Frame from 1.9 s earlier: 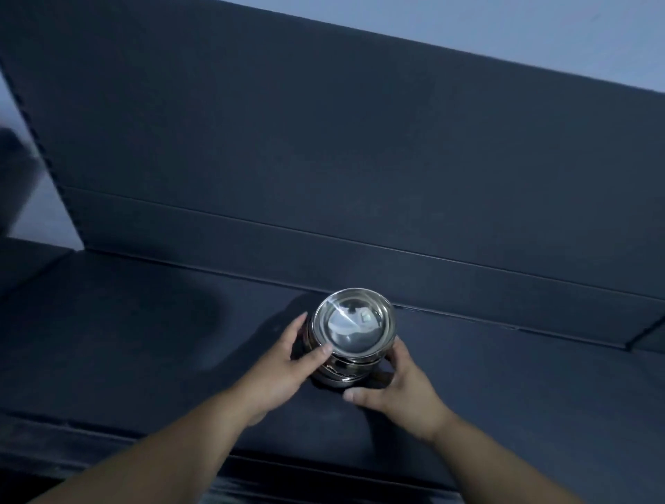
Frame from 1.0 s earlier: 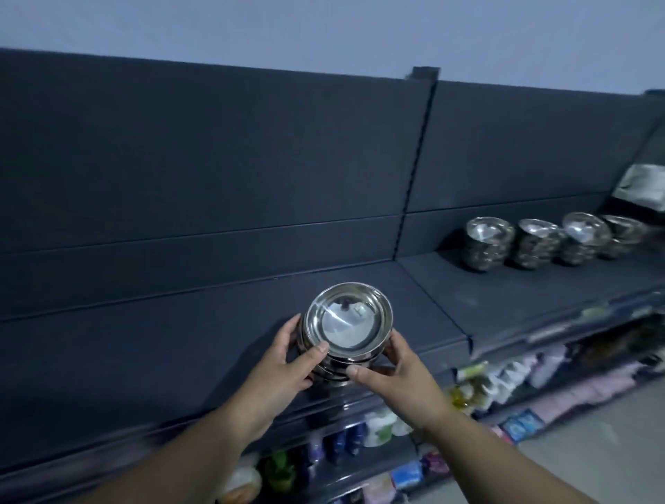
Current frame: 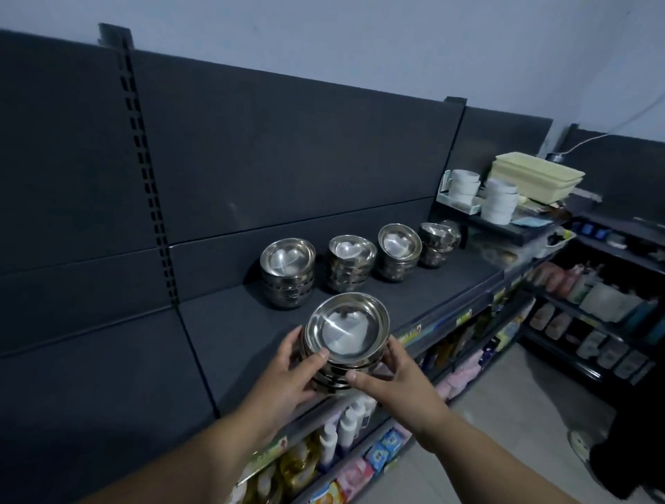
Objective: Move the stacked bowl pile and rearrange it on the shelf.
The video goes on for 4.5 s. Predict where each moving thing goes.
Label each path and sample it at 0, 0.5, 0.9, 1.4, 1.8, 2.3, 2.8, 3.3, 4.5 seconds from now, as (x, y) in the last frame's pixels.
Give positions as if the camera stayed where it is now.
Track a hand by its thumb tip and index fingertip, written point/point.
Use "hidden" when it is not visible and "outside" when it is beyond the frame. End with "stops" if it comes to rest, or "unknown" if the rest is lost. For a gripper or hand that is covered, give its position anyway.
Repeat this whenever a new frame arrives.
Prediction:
stack of steel bowls: (344, 339) (253, 310) (253, 302) (252, 304) (250, 298) (251, 304) (249, 304) (248, 308) (259, 316)
left hand: (332, 350)/(308, 319) (238, 326)/(220, 307) (251, 307)/(215, 306) (223, 305)/(211, 305) (219, 291)/(212, 294) (221, 299)/(222, 301) (229, 303)/(224, 306) (218, 302)/(211, 302) (225, 309)/(235, 299)
right hand: (345, 378)/(362, 331) (263, 347)/(268, 304) (273, 332)/(262, 296) (271, 283)/(270, 283) (278, 285)/(282, 290) (273, 292)/(280, 304) (276, 292)/(276, 300) (273, 293)/(271, 295) (285, 291)/(274, 295)

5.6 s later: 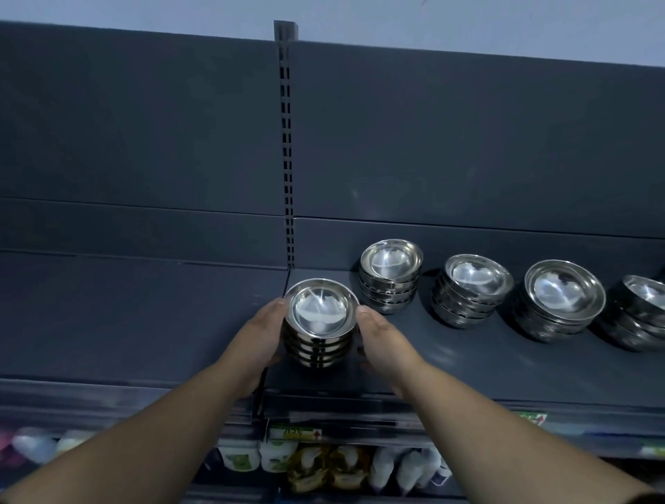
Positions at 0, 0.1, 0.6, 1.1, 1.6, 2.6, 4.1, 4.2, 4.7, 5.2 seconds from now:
stack of steel bowls: (391, 274) (391, 274) (391, 274) (391, 274) (390, 272) (424, 315) (432, 326) (432, 324) (429, 326) (436, 324)
left hand: (289, 297)/(300, 300) (285, 292)/(284, 288) (420, 338)/(396, 317) (392, 311)/(362, 299) (373, 270)/(355, 269) (424, 326)/(403, 314) (405, 311)/(407, 335) (407, 309)/(411, 331) (409, 305)/(408, 312) (413, 310)/(428, 322)
right hand: (360, 307)/(359, 304) (373, 312)/(369, 312) (460, 341)/(454, 348) (417, 276)/(415, 291) (407, 259)/(403, 270) (448, 320)/(440, 317) (461, 315)/(478, 334) (462, 316)/(480, 334) (461, 309)/(467, 337) (459, 312)/(472, 341)

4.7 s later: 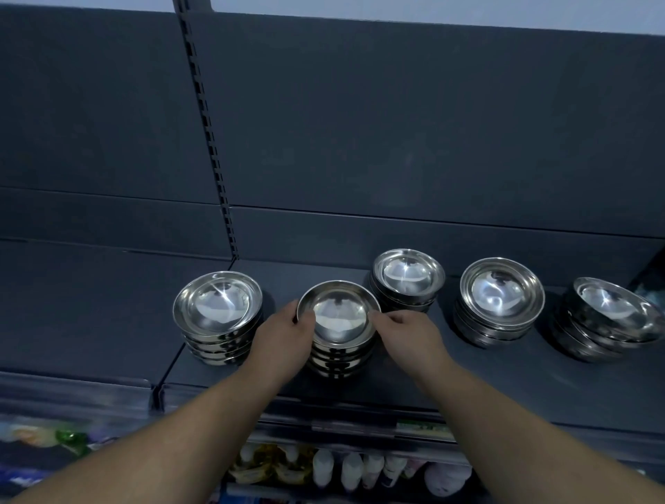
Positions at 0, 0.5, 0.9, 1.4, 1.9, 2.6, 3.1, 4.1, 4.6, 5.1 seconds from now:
left hand: (308, 303)/(315, 311) (308, 309)/(314, 324) (307, 310)/(320, 308) (304, 308)/(311, 328) (311, 305)/(310, 299) (304, 309)/(301, 293) (305, 305)/(307, 290) (307, 306)/(296, 288) (443, 336)/(441, 320) (451, 329)/(413, 329)
right hand: (371, 310)/(378, 340) (368, 313)/(377, 346) (368, 312)/(381, 347) (368, 309)/(366, 328) (373, 305)/(365, 319) (381, 306)/(375, 296) (383, 312)/(378, 298) (387, 316)/(379, 316) (450, 340)/(446, 349) (495, 351)/(501, 375)

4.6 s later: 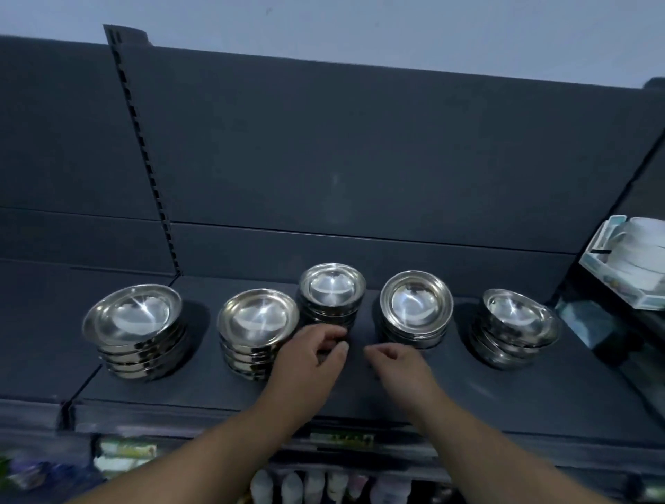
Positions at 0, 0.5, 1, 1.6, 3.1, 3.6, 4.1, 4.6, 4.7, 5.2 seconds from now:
stack of steel bowls: (331, 294) (331, 294) (331, 294) (339, 306) (364, 343) stops
left hand: (344, 343)/(346, 328) (366, 338)/(337, 340) (334, 307)/(300, 315) (356, 350)/(313, 326) (337, 328)/(324, 324) (331, 332)/(333, 330) (334, 333)/(336, 328) (340, 327)/(327, 316) (340, 327)/(330, 316) (338, 326)/(320, 312)
right hand: (363, 348)/(360, 358) (407, 359)/(413, 382) (359, 310)/(355, 321) (350, 308)/(349, 308) (393, 331)/(385, 331) (396, 329)/(388, 340) (397, 331)/(386, 342) (394, 330)/(381, 330) (395, 329)/(382, 333) (390, 333)/(386, 316)

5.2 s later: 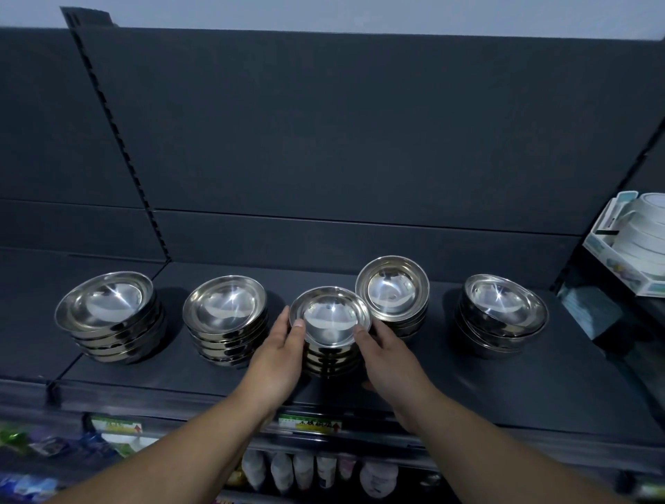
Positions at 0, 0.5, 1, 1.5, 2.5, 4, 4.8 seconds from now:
stack of small steel bowls: (501, 315) (501, 315) (501, 315) (501, 315) (555, 338) (563, 339) (573, 336)
left hand: (300, 313)/(289, 299) (301, 313)/(283, 296) (395, 339)/(401, 318) (484, 341)/(439, 338) (549, 337)/(541, 339) (553, 327)/(549, 322) (557, 326)/(570, 326)
right hand: (355, 321)/(355, 303) (355, 322)/(354, 308) (422, 335)/(413, 354) (553, 319)/(525, 339) (594, 334)/(574, 327) (608, 329)/(601, 314) (606, 338)/(594, 336)

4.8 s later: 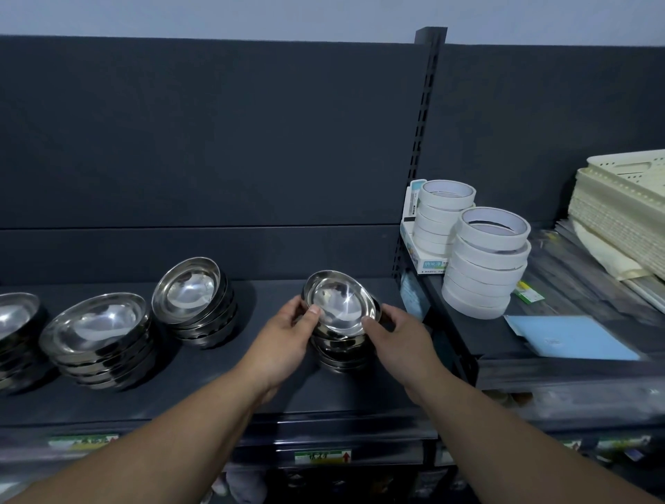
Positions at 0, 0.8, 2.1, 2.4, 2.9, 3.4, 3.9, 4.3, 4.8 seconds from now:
left hand: (318, 310)/(323, 309) (318, 309)/(312, 302) (309, 305)/(305, 296) (309, 308)/(306, 293) (313, 313)/(307, 296) (319, 311)/(316, 297) (318, 312)/(320, 298) (321, 307)/(315, 296) (325, 306)/(324, 300)
right hand: (364, 317)/(360, 315) (361, 328)/(374, 307) (363, 302)/(381, 288) (368, 309)/(380, 288) (368, 307)/(382, 287) (372, 308)/(384, 287) (375, 306)/(388, 286) (374, 307)/(390, 286) (371, 315)/(390, 289)

